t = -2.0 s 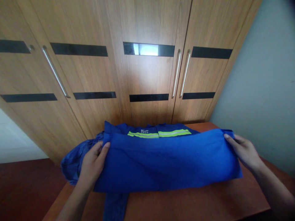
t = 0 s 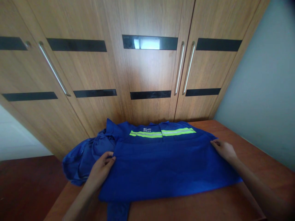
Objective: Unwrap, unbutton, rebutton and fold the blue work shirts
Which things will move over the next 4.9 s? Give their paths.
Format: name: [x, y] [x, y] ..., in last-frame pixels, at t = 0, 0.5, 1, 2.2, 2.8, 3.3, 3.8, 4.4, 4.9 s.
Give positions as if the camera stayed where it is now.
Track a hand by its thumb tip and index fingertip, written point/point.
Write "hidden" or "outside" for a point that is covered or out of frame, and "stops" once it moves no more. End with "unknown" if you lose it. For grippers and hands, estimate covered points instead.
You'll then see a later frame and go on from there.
blue work shirt with neon reflective stripe: [166, 160] [165, 160] [166, 161] [180, 171] [181, 173] [182, 172] [183, 171] [185, 169] [186, 169]
left hand: [118, 156]/[116, 157] [118, 153]/[115, 154] [119, 155]/[117, 149] [159, 201]/[163, 176] [159, 206]/[162, 180] [122, 125]/[115, 129] unknown
right hand: [212, 142]/[211, 144] [212, 140]/[212, 140] [198, 146]/[199, 140] [206, 166]/[205, 155] [191, 172]/[189, 157] [185, 176]/[181, 160] [184, 170]/[180, 156] unknown

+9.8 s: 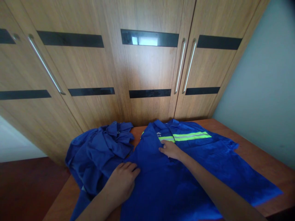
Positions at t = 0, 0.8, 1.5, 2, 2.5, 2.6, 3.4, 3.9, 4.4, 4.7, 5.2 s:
left hand: [134, 174]/[141, 172] [152, 160]/[150, 148] unknown
right hand: [161, 148]/[160, 144] [144, 135]/[145, 128] [177, 157]/[173, 146] [202, 144]/[200, 138] [232, 139]/[235, 146] [234, 141]/[237, 145] [162, 154]/[159, 153] [130, 160]/[130, 158] [135, 155]/[135, 153] [183, 149]/[181, 147] [242, 165]/[243, 166]

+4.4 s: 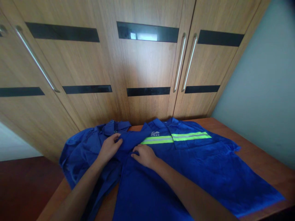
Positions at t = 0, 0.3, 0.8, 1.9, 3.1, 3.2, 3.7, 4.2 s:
left hand: [122, 139]/[124, 136] [130, 163]/[132, 156] [135, 187]/[141, 173] [134, 184]/[140, 172] [142, 171]/[156, 160] [146, 169]/[154, 163] [150, 164]/[153, 152] [138, 143]/[140, 143]
right hand: [132, 156]/[132, 153] [182, 149]/[179, 147] [240, 165]/[241, 165] [239, 162]/[239, 159] [189, 152]/[183, 149] [188, 152]/[183, 149] [147, 136]/[141, 132] [147, 127]/[147, 127]

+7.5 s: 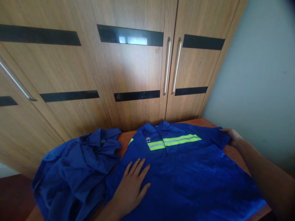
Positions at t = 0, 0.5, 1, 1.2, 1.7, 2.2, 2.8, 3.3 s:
left hand: [148, 183]/[151, 166] [148, 183]/[151, 166] [148, 183]/[151, 165] [148, 183]/[152, 165] [148, 183]/[152, 166] [148, 183]/[152, 166] [148, 186]/[152, 168] [140, 141]/[140, 138]
right hand: [220, 129]/[219, 134] [213, 141]/[204, 137] [221, 147]/[215, 136] [222, 149]/[212, 143] [198, 147]/[193, 144] [198, 150]/[193, 147] [196, 148]/[193, 139] [191, 129]/[190, 129]

